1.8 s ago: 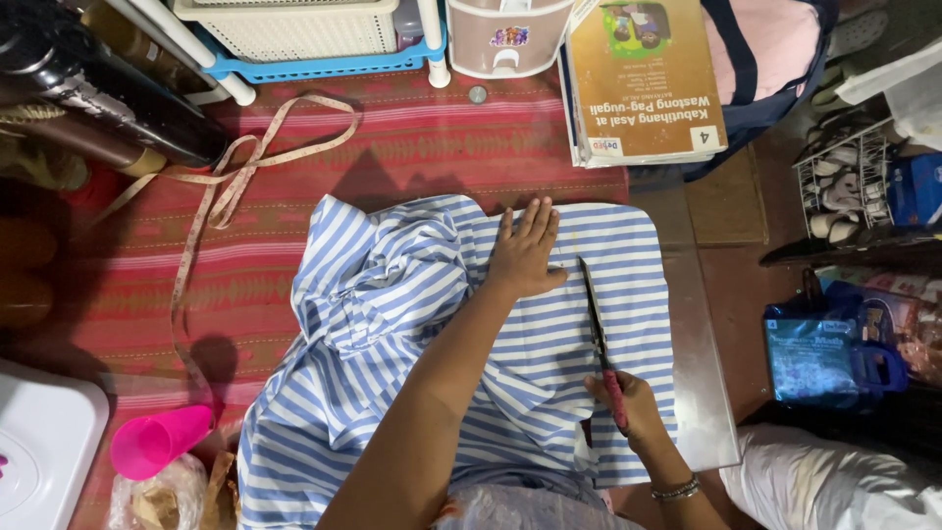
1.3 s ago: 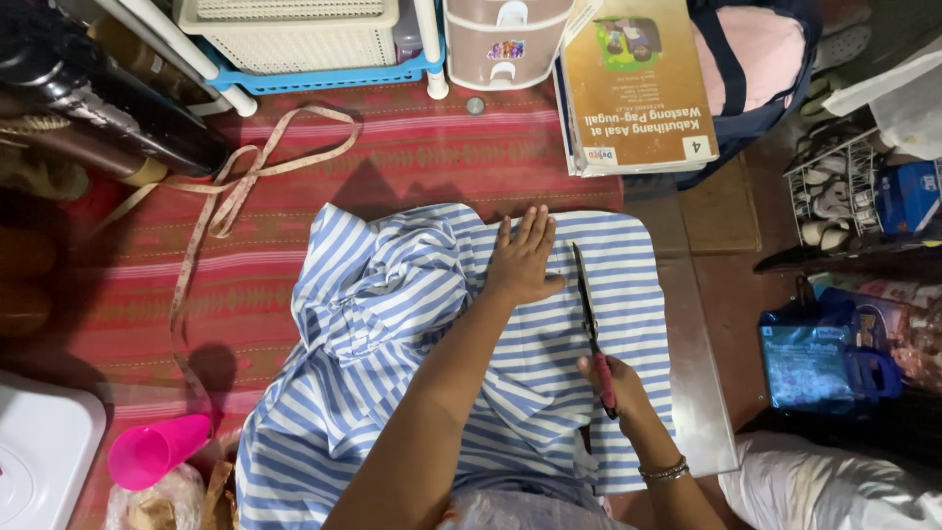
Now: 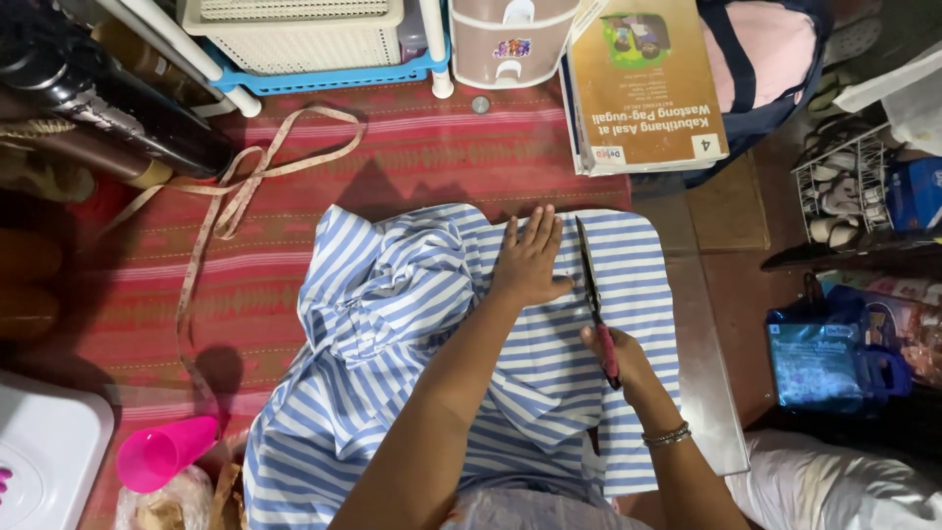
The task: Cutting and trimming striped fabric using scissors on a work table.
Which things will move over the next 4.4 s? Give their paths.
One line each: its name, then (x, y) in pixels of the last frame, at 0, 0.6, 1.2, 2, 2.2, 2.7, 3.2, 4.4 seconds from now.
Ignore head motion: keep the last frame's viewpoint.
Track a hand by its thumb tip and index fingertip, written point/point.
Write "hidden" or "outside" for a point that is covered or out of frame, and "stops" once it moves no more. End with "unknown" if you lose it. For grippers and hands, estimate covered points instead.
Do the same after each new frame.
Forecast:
scissors with red and black handles: (596, 308) (599, 307) (606, 293) (623, 267) (622, 264) stops
right hand: (575, 328)/(588, 340) (578, 332)/(594, 343) (583, 321)/(606, 335) (617, 300)/(638, 301) (612, 294)/(633, 297) (618, 289)/(635, 297) (616, 293)/(636, 295) (618, 297)/(639, 297)

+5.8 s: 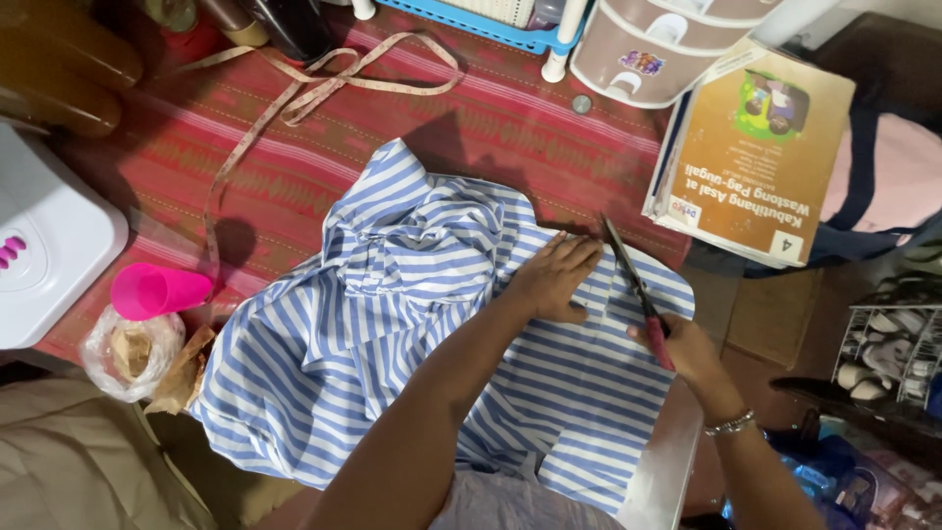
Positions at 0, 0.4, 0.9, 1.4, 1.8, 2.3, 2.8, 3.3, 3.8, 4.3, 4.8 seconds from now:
scissors with red and black handles: (645, 300) (596, 374) (525, 343) (557, 307) (555, 283) (554, 290) stops
blue and white striped garment: (412, 331) (412, 331) (404, 341) (410, 288) (420, 267) (398, 280) stops
strip of striped fabric: (621, 383) (621, 383) (621, 383) (621, 383) (621, 383) (635, 416) outside outside outside outside outside
left hand: (586, 317)/(603, 256) (514, 357)/(517, 323) (449, 386)/(423, 331) (474, 271)/(445, 230) (493, 233)/(462, 199) (470, 321)/(463, 288) outside outside outside outside outside
right hand: (627, 333)/(646, 343) (574, 402)/(591, 408) (514, 376)/(536, 368) (562, 340)/(576, 301) (547, 345)/(578, 313) (600, 465)/(621, 436) outside outside outside outside outside

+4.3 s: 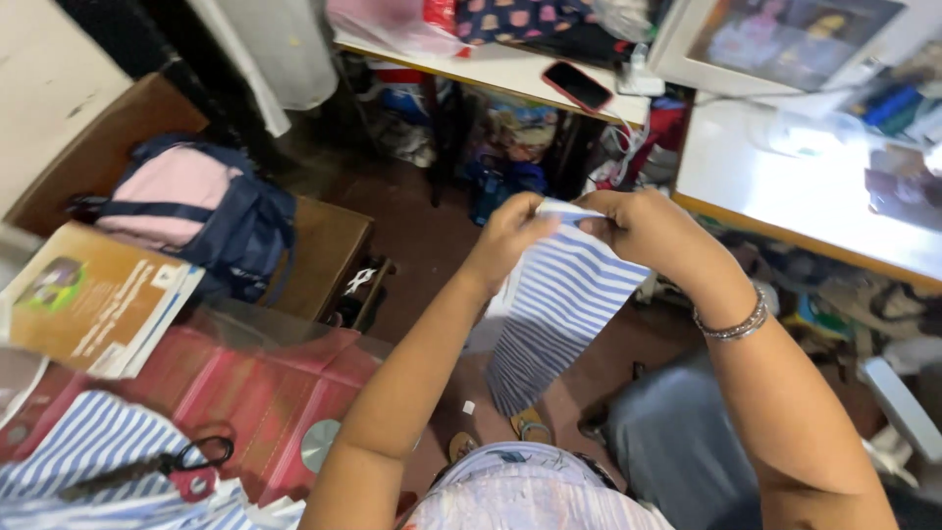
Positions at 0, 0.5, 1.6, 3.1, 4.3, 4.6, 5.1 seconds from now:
scissors with red and black handles: (162, 465) (162, 465) (162, 465) (162, 465) (148, 455) (218, 372) (279, 325)
blue and white striped garment: (103, 478) (103, 478) (103, 478) (103, 478) hidden outside outside
strip of striped fabric: (552, 302) (647, 292) (780, 325) hidden hidden hidden hidden
left hand: (554, 226)/(554, 212) (588, 344)/(585, 295) (668, 282)/(677, 269) (347, 529)/(331, 522) outside outside outside
right hand: (584, 226)/(579, 213) (691, 224)/(670, 210) (850, 345)/(832, 319) (409, 385)/(417, 380) (140, 466)/(117, 456) (210, 394)/(172, 380) (196, 431)/(176, 433)

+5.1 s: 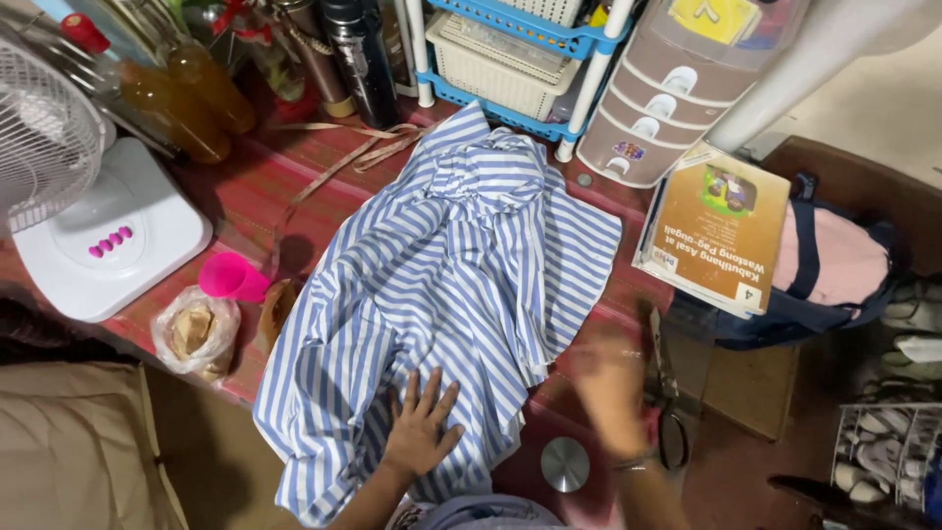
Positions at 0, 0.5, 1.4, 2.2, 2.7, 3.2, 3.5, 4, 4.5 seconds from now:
blue and white striped garment: (434, 309) (458, 287) (474, 303) (469, 315) (460, 340) (449, 375) (459, 381) (440, 395) (391, 446)
left hand: (464, 425)/(456, 380) (485, 346)/(488, 304) (439, 479)/(451, 461) (434, 463)/(429, 467) (407, 497)/(405, 500) outside outside outside outside
right hand: (588, 361)/(587, 343) (522, 322)/(520, 289) (549, 407)/(531, 391) (513, 463)/(506, 422) (544, 426)/(539, 390) (503, 483)/(493, 453) (501, 501)/(491, 470) unknown

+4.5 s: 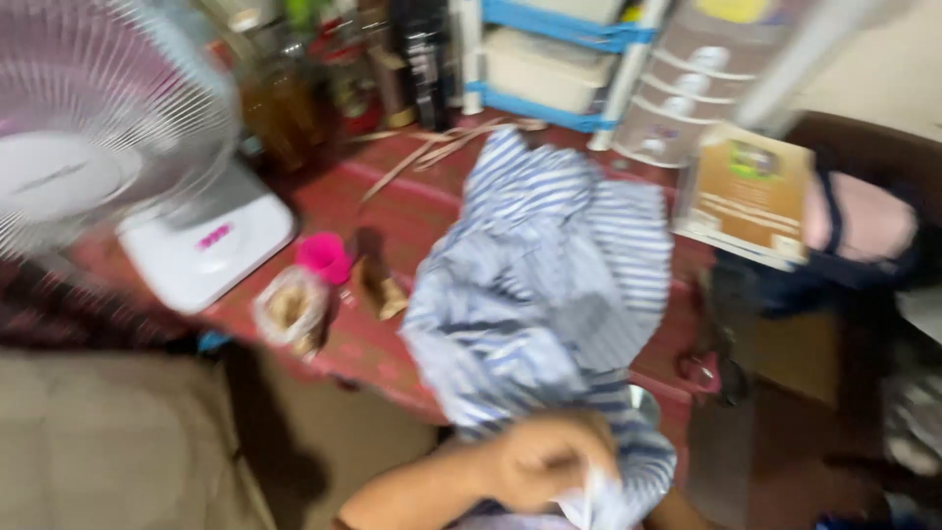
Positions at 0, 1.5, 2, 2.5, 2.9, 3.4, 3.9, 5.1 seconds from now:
blue and white striped garment: (537, 294) hidden hidden hidden hidden outside outside (604, 299)
small round container of pins: hidden hidden hidden hidden outside outside outside (710, 322)
left hand: (582, 473)/(609, 473) outside unknown
right hand: (585, 424)/(593, 383) outside outside outside outside outside outside (665, 339)/(646, 303)

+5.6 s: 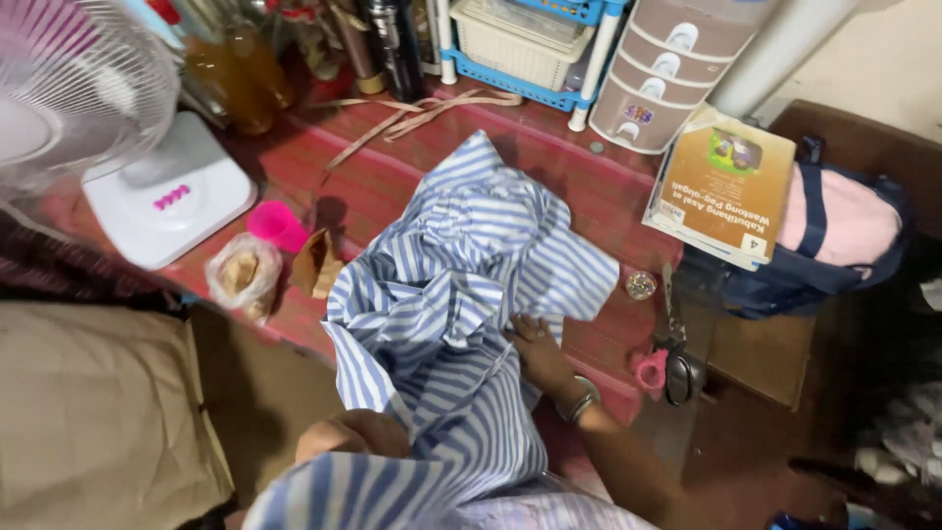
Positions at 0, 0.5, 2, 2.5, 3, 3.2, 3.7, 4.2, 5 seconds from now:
blue and white striped garment: (456, 324) (438, 462) (504, 419) (518, 365) (541, 354) (537, 334) (531, 333) (488, 325) (526, 315)
left hand: (360, 492)/(381, 496) outside (437, 180)/(438, 177) (512, 193)/(504, 204) (517, 262)/(495, 241) (512, 300)/(506, 265) (430, 404)/(421, 394) (396, 279)/(395, 273) (543, 258)/(550, 237)
right hand: (504, 357)/(501, 335) (510, 479)/(495, 478) unknown

